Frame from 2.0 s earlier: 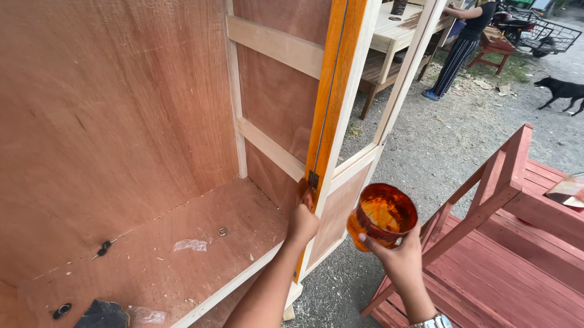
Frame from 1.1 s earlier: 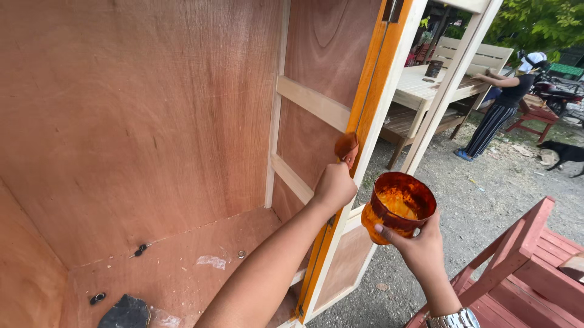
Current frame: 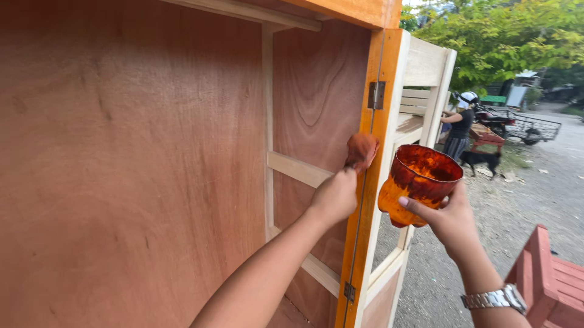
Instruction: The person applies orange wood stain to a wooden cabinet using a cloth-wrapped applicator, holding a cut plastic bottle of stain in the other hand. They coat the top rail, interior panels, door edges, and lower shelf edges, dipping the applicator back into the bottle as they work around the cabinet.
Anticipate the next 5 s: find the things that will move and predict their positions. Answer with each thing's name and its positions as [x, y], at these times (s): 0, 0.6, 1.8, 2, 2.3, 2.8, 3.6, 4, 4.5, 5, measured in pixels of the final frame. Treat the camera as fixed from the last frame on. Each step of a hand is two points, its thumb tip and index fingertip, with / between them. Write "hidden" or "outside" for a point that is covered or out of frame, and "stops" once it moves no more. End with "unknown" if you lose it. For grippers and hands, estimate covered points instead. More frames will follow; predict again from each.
cloth-wrapped brush with yellow and black handle: [358, 161] [360, 149] [305, 305] [267, 311] outside outside outside outside [277, 325] outside
cut plastic bottle of orange stain: [418, 185] [435, 201] [321, 305] [283, 314] outside outside outside outside outside outside
left hand: [353, 182]/[356, 174] [358, 164]/[357, 160] [271, 311]/[277, 296] [241, 319]/[251, 309] outside/[247, 327] outside outside outside [288, 325]/[275, 323] outside
right hand: [405, 200]/[438, 174] [420, 212]/[451, 185] outside/[326, 283] outside/[296, 282] outside/[255, 313] outside/[231, 318] outside/[269, 312] outside/[273, 305] outside/[269, 301] outside/[248, 306]

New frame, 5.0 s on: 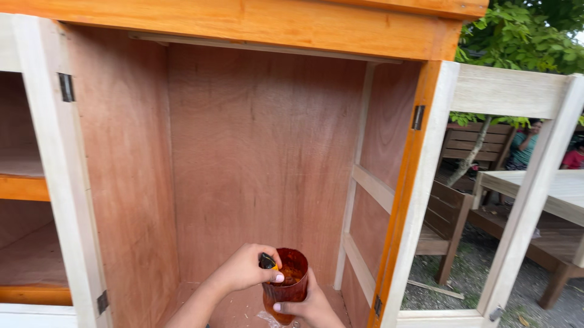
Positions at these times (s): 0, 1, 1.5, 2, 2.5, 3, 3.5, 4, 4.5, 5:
cloth-wrapped brush with yellow and black handle: [276, 270] [269, 250] [284, 247] [281, 260] [272, 268] [193, 248] [29, 234] [42, 172] [71, 119] [60, 60]
cut plastic bottle of orange stain: [286, 284] [279, 269] [300, 276] [304, 288] [295, 299] [245, 290] [192, 285] [154, 248] [134, 211] [127, 163]
left hand: [280, 278]/[276, 270] [276, 252]/[273, 251] [279, 226]/[277, 234] [271, 243]/[269, 253] [264, 252]/[265, 257] [173, 239]/[173, 240] [15, 240]/[9, 237] [63, 201]/[54, 187] [71, 149]/[81, 132] [83, 91]/[79, 80]
right hand: [277, 307]/[288, 262] [269, 296]/[285, 246] [290, 299]/[310, 257] [293, 309]/[315, 267] [287, 323]/[301, 279] [237, 308]/[250, 266] [188, 307]/[199, 259] [147, 261]/[158, 225] [128, 223]/[135, 193] [126, 171]/[121, 148]

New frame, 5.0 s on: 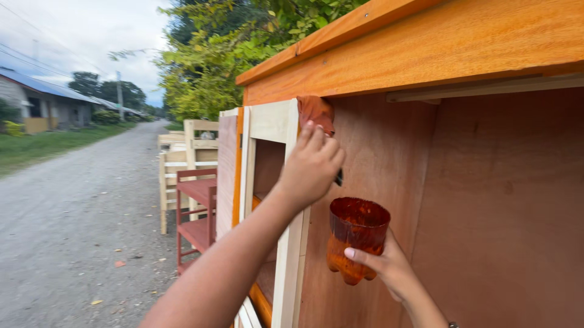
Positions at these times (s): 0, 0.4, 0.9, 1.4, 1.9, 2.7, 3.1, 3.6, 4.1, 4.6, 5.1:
cloth-wrapped brush with yellow and black handle: [321, 132] [312, 165] [314, 174] [305, 137] [301, 139] [328, 110] [314, 160] [328, 136] [305, 151] [328, 196] [344, 158]
cut plastic bottle of orange stain: [357, 239] [367, 249] [381, 253] [370, 249] [368, 249] [392, 248] [385, 255] [388, 260] [391, 268] [385, 276] [405, 283]
left hand: [332, 160]/[332, 150] [326, 194]/[325, 180] [328, 203]/[333, 190] [306, 168]/[313, 163] [309, 134]/[298, 136] [336, 111]/[335, 112] [314, 150]/[310, 151] [336, 159]/[338, 156] [310, 182]/[318, 172] [342, 209]/[338, 209] [380, 160]/[370, 164]
right hand: [348, 250]/[359, 219] [360, 257]/[367, 226] [376, 259]/[380, 235] [369, 260]/[366, 230] [367, 258]/[365, 231] [392, 257]/[388, 229] [385, 267]/[381, 237] [388, 269]/[386, 238] [393, 279]/[387, 246] [386, 288]/[378, 257] [406, 290]/[405, 263]

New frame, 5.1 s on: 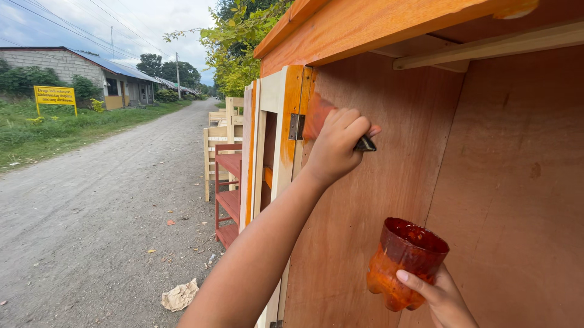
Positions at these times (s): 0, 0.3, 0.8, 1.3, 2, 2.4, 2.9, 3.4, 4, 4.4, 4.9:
cloth-wrapped brush with yellow and black handle: [333, 128] [320, 142] [312, 187] [308, 176] [310, 218] [303, 254] [321, 193] [314, 234] [307, 298] [310, 262] [305, 320]
cut plastic bottle of orange stain: [405, 263] [398, 262] [391, 263] [369, 256] [389, 264] [405, 282] [396, 280] [403, 282] [402, 312] [388, 314] outside
left hand: [372, 131]/[359, 134] [360, 159]/[344, 163] [347, 195]/[338, 198] [325, 169]/[318, 179] [343, 229]/[335, 233] [328, 275]/[330, 268] [347, 215]/[352, 208] [341, 255]/[345, 248] outside/[337, 312] [341, 289]/[344, 279] outside
right hand: [401, 270]/[411, 244] [394, 270]/[405, 244] [384, 267]/[398, 248] [363, 267]/[368, 238] [384, 275]/[393, 247] [400, 295]/[407, 263] [391, 293]/[398, 262] [398, 293]/[405, 267] [396, 325]/[406, 291] [382, 327]/[390, 296] outside

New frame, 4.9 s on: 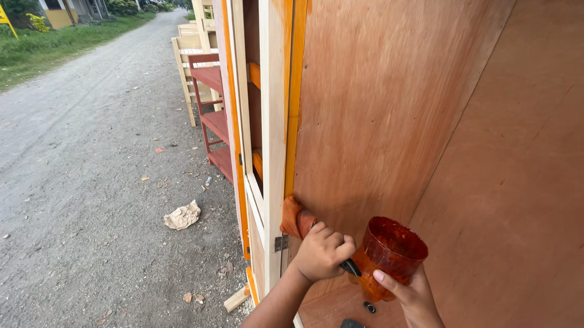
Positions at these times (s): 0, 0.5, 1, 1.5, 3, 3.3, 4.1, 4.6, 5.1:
cloth-wrapped brush with yellow and black handle: [312, 230] [308, 233] [305, 272] [305, 267] [291, 258] [289, 278] [292, 287] [289, 299] [292, 289]
cut plastic bottle of orange stain: [387, 258] [385, 280] [370, 300] [354, 278] [336, 268] [337, 272] [354, 274] [333, 282] [327, 265]
left hand: [343, 255]/[346, 245] [342, 258]/[340, 250] [330, 308]/[332, 297] [337, 292]/[332, 280] [311, 267]/[314, 265] [307, 286]/[313, 284] [314, 305]/[316, 300] [310, 312]/[312, 305] [307, 293]/[310, 292]
right hand: [376, 271]/[394, 241] [376, 295]/[390, 263] [358, 313]/[374, 280] [340, 293]/[357, 264] [327, 289]/[335, 242] [335, 294]/[336, 246] [357, 293]/[356, 252] [340, 306]/[332, 262] [318, 275]/[326, 250]

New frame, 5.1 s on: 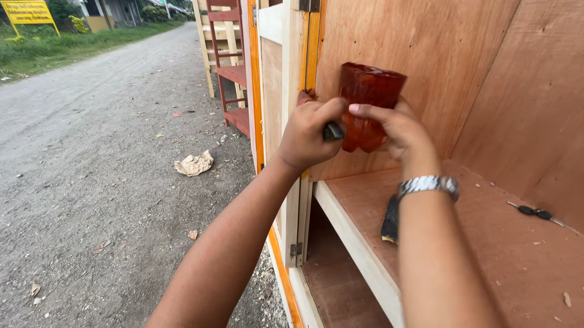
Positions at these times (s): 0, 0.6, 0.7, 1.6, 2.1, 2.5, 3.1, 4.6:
cloth-wrapped brush with yellow and black handle: [318, 111] [303, 170] [302, 164] [326, 204] [315, 201] [311, 235] [309, 262] [314, 281]
cut plastic bottle of orange stain: [368, 106] [346, 211] [338, 230] [332, 276] [347, 276] [349, 292] [369, 308] [374, 301]
left hand: [340, 123]/[346, 109] [317, 180]/[322, 171] [315, 167]/[318, 164] [348, 227]/[355, 217] [341, 225]/[346, 215] [334, 257]/[336, 248] [329, 283]/[333, 273] [326, 311]/[337, 297]
right hand: [357, 110]/[366, 94] [321, 229]/[355, 198] [312, 254]/[342, 221] [316, 296]/[342, 261] [334, 298]/[354, 262] [339, 315]/[357, 275] outside/[376, 293] [363, 321]/[372, 293]

